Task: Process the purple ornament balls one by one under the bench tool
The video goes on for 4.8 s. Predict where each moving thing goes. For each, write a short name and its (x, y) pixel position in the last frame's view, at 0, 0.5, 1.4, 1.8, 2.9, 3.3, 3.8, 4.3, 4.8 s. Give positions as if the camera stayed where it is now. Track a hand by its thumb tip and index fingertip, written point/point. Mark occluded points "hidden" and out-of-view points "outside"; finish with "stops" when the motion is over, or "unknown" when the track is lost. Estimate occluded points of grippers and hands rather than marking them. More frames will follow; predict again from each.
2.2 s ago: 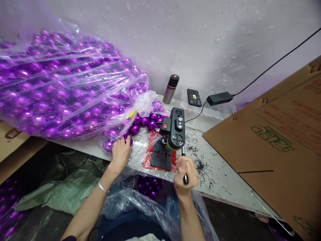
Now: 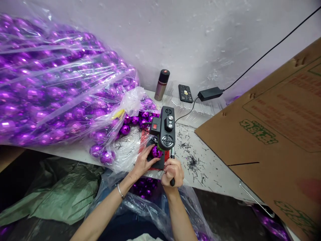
purple ornament ball: (125, 129) (125, 129) (125, 129) (130, 135) (145, 150) (153, 151) (157, 151) stops
black-handled drill press lever: (172, 181) (171, 180) (177, 179) (176, 178) (183, 175) (182, 177) (181, 178) (177, 180) (173, 182)
left hand: (158, 158)/(155, 145) (158, 157)/(155, 145) (145, 168)/(146, 157) (135, 126)/(130, 122) (151, 152)/(143, 143) (156, 157)/(152, 145) (159, 156)/(157, 144) (158, 157)/(155, 145) (159, 158)/(155, 146)
right hand: (171, 169)/(163, 172) (170, 170)/(163, 171) (174, 163)/(167, 171) (173, 162)/(166, 173) (177, 156)/(172, 169) (176, 158)/(170, 168) (175, 159)/(168, 168) (173, 164)/(166, 172) (172, 169)/(165, 174)

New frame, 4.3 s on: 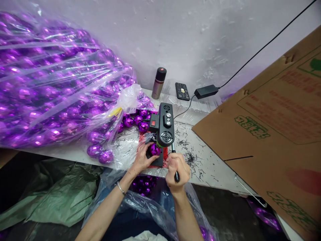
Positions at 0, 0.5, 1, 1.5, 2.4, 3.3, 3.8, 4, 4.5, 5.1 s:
purple ornament ball: (143, 127) (143, 127) (143, 127) (143, 127) (138, 127) (154, 149) stops
black-handled drill press lever: (177, 176) (172, 178) (171, 177) (184, 170) (178, 174) (179, 174) (179, 175) (179, 175) (175, 176) (172, 177)
left hand: (157, 155)/(153, 143) (158, 156)/(154, 144) (157, 156)/(153, 144) (157, 157)/(152, 144) (142, 126)/(137, 123) (157, 154)/(152, 142) (156, 154)/(154, 143) (158, 154)/(155, 142) stops
right hand: (172, 160)/(165, 169) (171, 166)/(164, 170) (169, 166)/(163, 170) (177, 153)/(171, 166) (174, 157)/(168, 168) (173, 157)/(167, 166) (174, 158)/(165, 165) (173, 158)/(166, 166) (172, 161)/(165, 169) (170, 166)/(163, 169)

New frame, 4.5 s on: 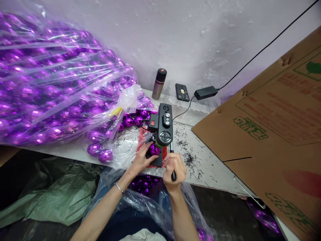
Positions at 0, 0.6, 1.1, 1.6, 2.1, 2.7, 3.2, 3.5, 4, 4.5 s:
purple ornament ball: (154, 150) (154, 150) (154, 150) (155, 150) (157, 179) hidden hidden hidden hidden hidden
purple ornament ball: (128, 121) (128, 121) (128, 121) (128, 121) (128, 121) (128, 121) (133, 117) (135, 140) (151, 146) (155, 149)
black-handled drill press lever: (174, 175) (170, 176) (170, 175) (173, 174) (175, 173) (173, 174) (173, 173) (176, 172) stops
left hand: (156, 155)/(153, 143) (157, 155)/(154, 143) (157, 155)/(154, 143) (157, 153)/(155, 142) (149, 174)/(150, 162) (142, 125)/(148, 122) (138, 121)/(134, 112) (131, 137)/(136, 139) (154, 151)/(149, 141) (157, 155)/(152, 142)
right hand: (170, 160)/(164, 168) (169, 165)/(162, 168) (168, 166)/(162, 169) (172, 160)/(164, 167) (171, 158)/(165, 168) (170, 159)/(163, 166) (170, 159)/(163, 167) (172, 156)/(166, 167) stops

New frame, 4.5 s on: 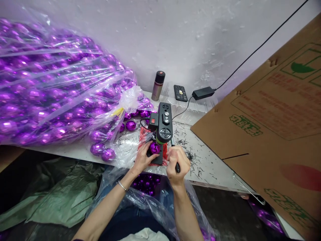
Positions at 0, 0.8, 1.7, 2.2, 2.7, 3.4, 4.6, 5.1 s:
purple ornament ball: (155, 148) (155, 149) (154, 163) hidden hidden hidden hidden hidden
purple ornament ball: (131, 125) (131, 125) (131, 125) (132, 125) (129, 130) (152, 146) (155, 147) (155, 147)
black-handled drill press lever: (178, 167) (170, 172) (176, 168) (173, 169) (175, 169) (179, 166) (171, 172) (170, 171)
left hand: (158, 154)/(153, 142) (158, 154)/(153, 142) (157, 175)/(151, 155) (134, 122)/(129, 121) (130, 128)/(129, 125) (155, 151)/(151, 142) (158, 153)/(154, 142) (157, 153)/(154, 142)
right hand: (172, 152)/(167, 161) (169, 161)/(162, 165) (174, 153)/(166, 161) (171, 155)/(164, 164) (172, 153)/(165, 163) (173, 149)/(168, 161) (169, 162)/(163, 166) (170, 162)/(163, 166)

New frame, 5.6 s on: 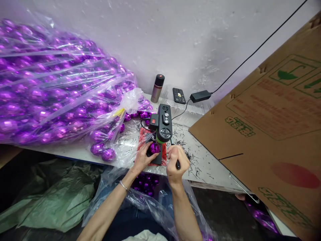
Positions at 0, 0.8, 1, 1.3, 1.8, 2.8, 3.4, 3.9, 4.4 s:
purple ornament ball: (121, 128) (119, 123) (125, 125) (137, 141) (152, 148) (154, 147) stops
black-handled drill press lever: (178, 164) (174, 167) (173, 167) (179, 161) (179, 162) (178, 165) (170, 170) stops
left hand: (157, 152)/(153, 142) (124, 130)/(123, 120) (129, 125)/(123, 120) (137, 137)/(139, 137) (154, 152)/(151, 144) (156, 152)/(153, 142) stops
right hand: (173, 151)/(166, 160) (171, 153)/(164, 162) (170, 153)/(164, 162) (174, 147)/(169, 159) (174, 146)/(169, 158) (172, 150)/(167, 159) (169, 159)/(162, 164) stops

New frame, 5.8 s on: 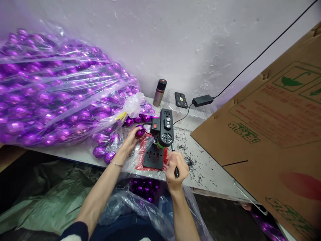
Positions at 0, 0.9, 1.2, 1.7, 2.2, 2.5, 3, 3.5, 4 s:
purple ornament ball: hidden hidden hidden hidden hidden hidden hidden (134, 127) (144, 146)
black-handled drill press lever: (177, 172) (179, 169) (178, 172) (171, 176) (166, 174) (183, 166) (176, 172) (176, 172) (181, 166)
right hand: (174, 157)/(167, 167) (175, 153)/(169, 165) (173, 158)/(167, 167) (170, 165)/(163, 169) (167, 166)/(163, 170) (177, 153)/(171, 165) (173, 157)/(167, 168) (173, 157)/(167, 167) (175, 150)/(172, 163)

